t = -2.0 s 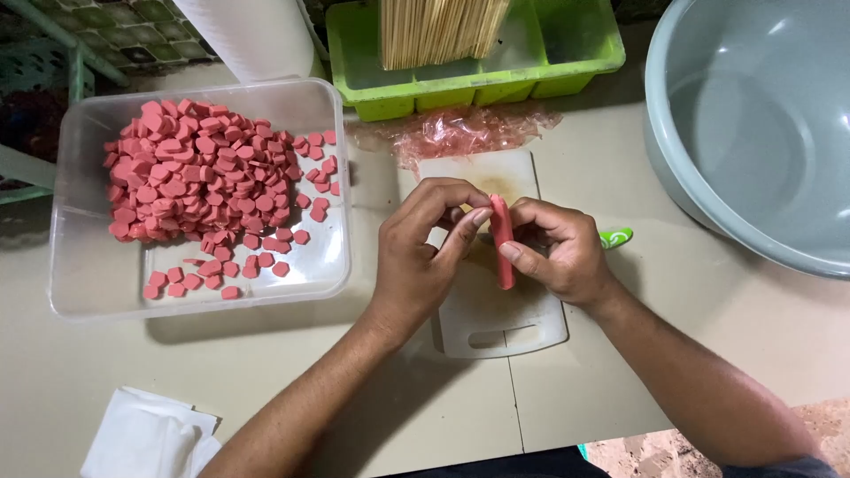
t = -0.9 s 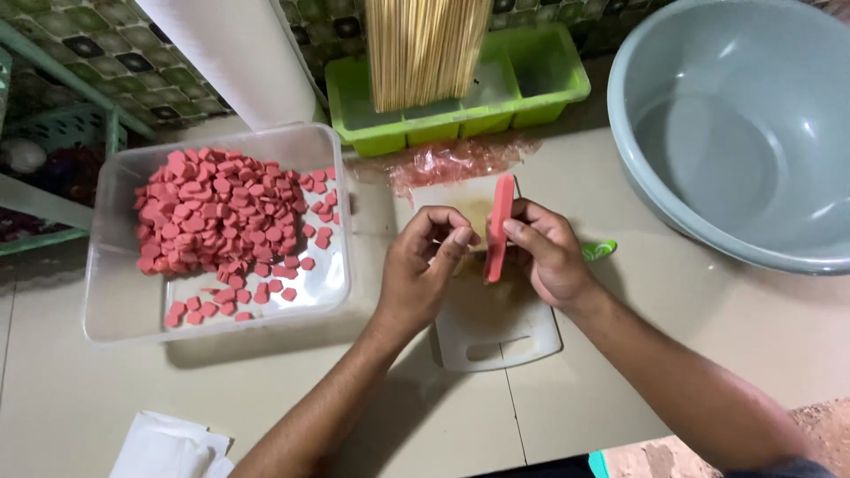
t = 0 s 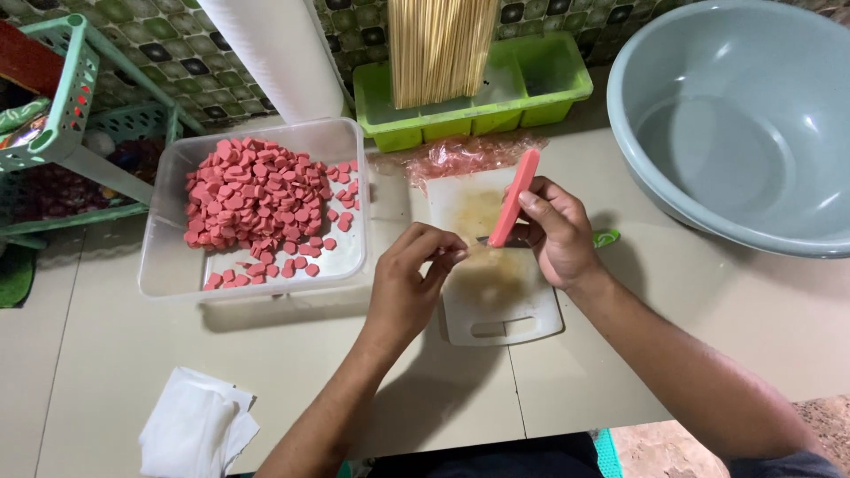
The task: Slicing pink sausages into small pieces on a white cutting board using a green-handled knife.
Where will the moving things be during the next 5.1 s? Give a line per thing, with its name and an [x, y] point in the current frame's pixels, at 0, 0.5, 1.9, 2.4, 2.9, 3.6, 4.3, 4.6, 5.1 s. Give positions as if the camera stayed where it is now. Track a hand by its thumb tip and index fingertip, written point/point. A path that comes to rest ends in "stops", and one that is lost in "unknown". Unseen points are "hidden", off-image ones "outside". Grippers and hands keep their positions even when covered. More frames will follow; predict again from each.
pink sausage: [514, 198] [535, 188] [501, 203] [488, 216] [488, 214] [483, 212] [482, 232] stops
green-handled knife: [547, 240] [547, 240] [547, 240] [547, 240] [552, 248] [504, 265] stops
white cutting board: [491, 258] [491, 258] [491, 258] [491, 258] [491, 258] [491, 258] [492, 257] [497, 263] [497, 277]
left hand: [461, 251]/[463, 250] [454, 211]/[452, 209] [466, 224]/[472, 204] [469, 243]/[474, 215] [465, 250]/[474, 221] [484, 254]/[472, 226] [437, 254]/[430, 230] [450, 261]/[443, 243] [453, 266]/[449, 240]
right hand: [523, 197]/[509, 195] [542, 183]/[530, 181] [494, 238]/[492, 194] [500, 251]/[496, 227] [563, 259]/[551, 243] [500, 272]/[494, 249] [528, 231]/[537, 225] [535, 230]/[540, 228] [539, 254]/[543, 249]

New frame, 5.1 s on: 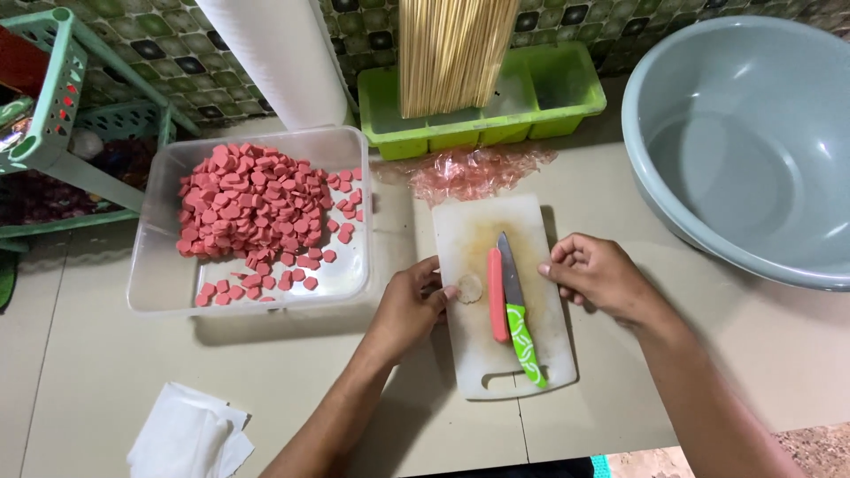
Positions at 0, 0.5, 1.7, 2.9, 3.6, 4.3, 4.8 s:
pink sausage: [498, 295] [498, 295] [498, 295] [474, 223] [463, 225] [435, 160] [451, 171]
green-handled knife: [517, 311] [517, 311] [517, 311] [517, 311] [521, 219] [548, 206] [546, 230]
white cutting board: [503, 296] [498, 261] [487, 232] stops
left hand: [459, 286]/[455, 256] [451, 251]/[433, 216] [441, 225]/[423, 199] [475, 223]/[464, 200] [470, 218]/[477, 191] [462, 189]/[482, 176] [477, 210]/[491, 198]
right hand: [547, 274]/[551, 268] [549, 242]/[550, 228] [537, 215]/[535, 204] [512, 260]/[509, 210] [523, 242]/[515, 197] [526, 197]/[518, 175] [528, 211]/[511, 174]

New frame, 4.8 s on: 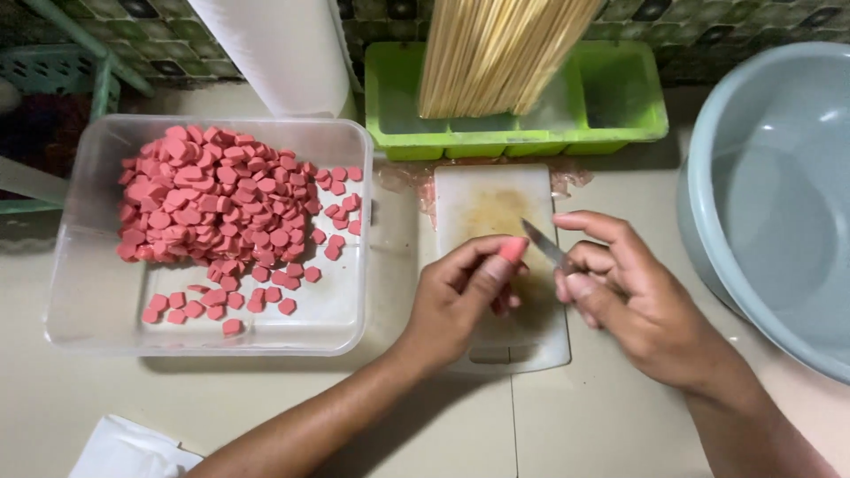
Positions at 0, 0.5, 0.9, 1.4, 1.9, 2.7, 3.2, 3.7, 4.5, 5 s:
pink sausage: [506, 263] [490, 272] [491, 283] [497, 288] [493, 284] stops
green-handled knife: [568, 270] [560, 296] [556, 304] [558, 312] [554, 311] [554, 310] [554, 306] [554, 307] [553, 303] [551, 299]
left hand: [505, 263]/[522, 245] [495, 275]/[514, 257] [503, 283]/[510, 267] [505, 286]/[515, 268] [502, 281]/[505, 260] stops
right hand: [574, 282]/[554, 222] [548, 306]/[525, 247] [546, 311]/[517, 254] [547, 319]/[512, 263] [543, 313]/[509, 267] [541, 306]/[510, 269] [540, 305]/[513, 265] [539, 306]/[512, 262] [540, 301]/[513, 262] [538, 294]/[514, 265]

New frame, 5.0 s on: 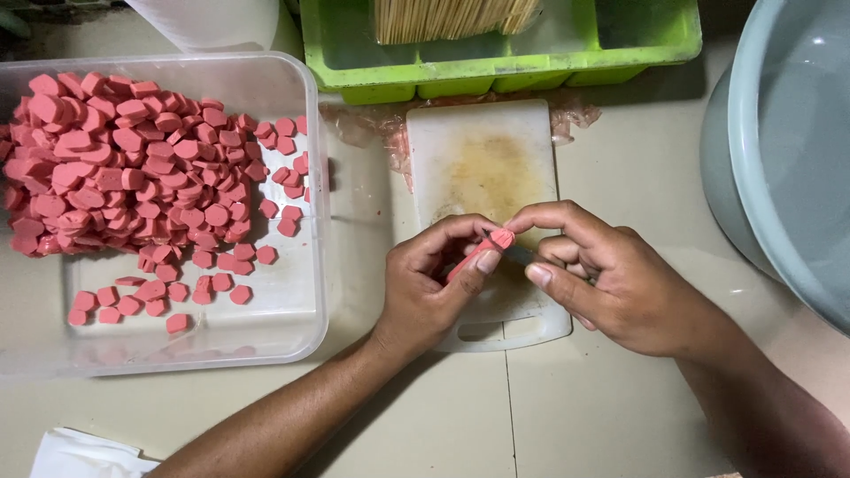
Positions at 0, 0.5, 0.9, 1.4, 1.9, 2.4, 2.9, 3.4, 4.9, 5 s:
pink sausage: [475, 258] [455, 227] [449, 228] [453, 228] [459, 227] [472, 238] [472, 256] [479, 257] [481, 273] [480, 273]
green-handled knife: [547, 268] [566, 231] [572, 231] [575, 187] [579, 162] [578, 174] [556, 281] [553, 294] stops
small pink sausage end piece: [502, 238] [510, 196] [501, 191] [525, 139] [523, 122] stops
left hand: [491, 252]/[500, 234] [461, 223]/[465, 202] [463, 220]/[453, 184] [466, 219]/[461, 184] [475, 224]/[470, 189] [483, 240]/[481, 201] [492, 257]/[493, 219] [489, 257]/[487, 233] [499, 271]/[500, 251] [501, 271]/[502, 251]
right hand: [533, 271]/[503, 235] [536, 236]/[526, 188] [535, 225]/[509, 181] [551, 175]/[532, 132] [565, 159]/[539, 121] [577, 178]/[553, 117] [559, 290]/[521, 216] [549, 298]/[509, 236] [545, 307]/[508, 250] [546, 307]/[508, 250]

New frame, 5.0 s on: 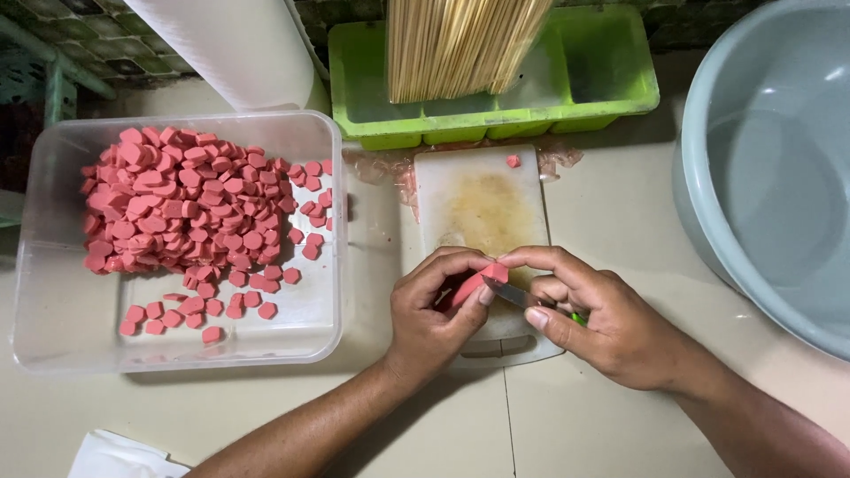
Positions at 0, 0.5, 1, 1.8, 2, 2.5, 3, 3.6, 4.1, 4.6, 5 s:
pink sausage: [473, 284] [474, 286] [473, 287] [475, 264] [475, 264] [475, 262] [480, 265] [465, 261] stops
green-handled knife: [539, 304] [540, 300] [535, 293] [558, 200] [554, 199] [579, 214] [576, 212] [525, 298] [528, 292] [525, 288] [524, 285]
pink sausage slice: hidden hidden [498, 273] [523, 179] [523, 171] stops
left hand: [491, 282]/[491, 266] [491, 283]/[494, 269] [490, 285]/[489, 269] [496, 270]/[490, 244] [497, 270]/[492, 244] [494, 267]/[491, 241] [502, 275]/[495, 241] [475, 260]/[473, 234] stops
right hand: [531, 314]/[498, 266] [529, 309]/[499, 269] [524, 302]/[500, 269] [547, 202]/[535, 171] [545, 199]/[531, 168] [569, 225]/[550, 189] [564, 218]/[543, 184] [521, 306]/[491, 241] [523, 296]/[492, 239] stops

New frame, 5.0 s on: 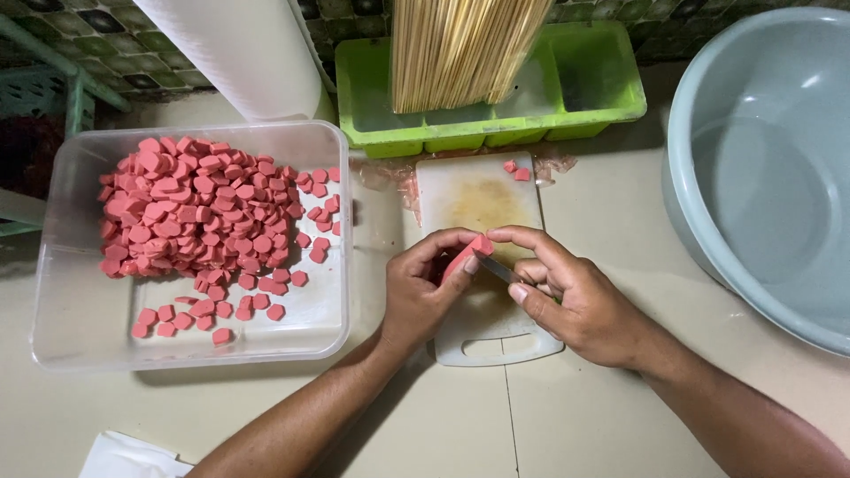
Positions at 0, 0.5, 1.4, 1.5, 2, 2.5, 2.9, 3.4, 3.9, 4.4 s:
green-handled knife: [523, 283] [521, 281] [522, 275] [521, 273] [566, 223] [560, 214] [575, 211] [575, 237] [565, 236] [527, 288]
pink sausage slice: hidden hidden [487, 248] [489, 248] [537, 194] [528, 194] stops
right hand: [521, 289]/[490, 239] [521, 286]/[492, 241] [520, 281]/[492, 240] [520, 276]/[492, 240] [560, 229]/[545, 187] [549, 219]/[536, 189] [560, 209]/[547, 175] [558, 240]/[534, 205] [561, 240]/[530, 194] [523, 295]/[494, 234]

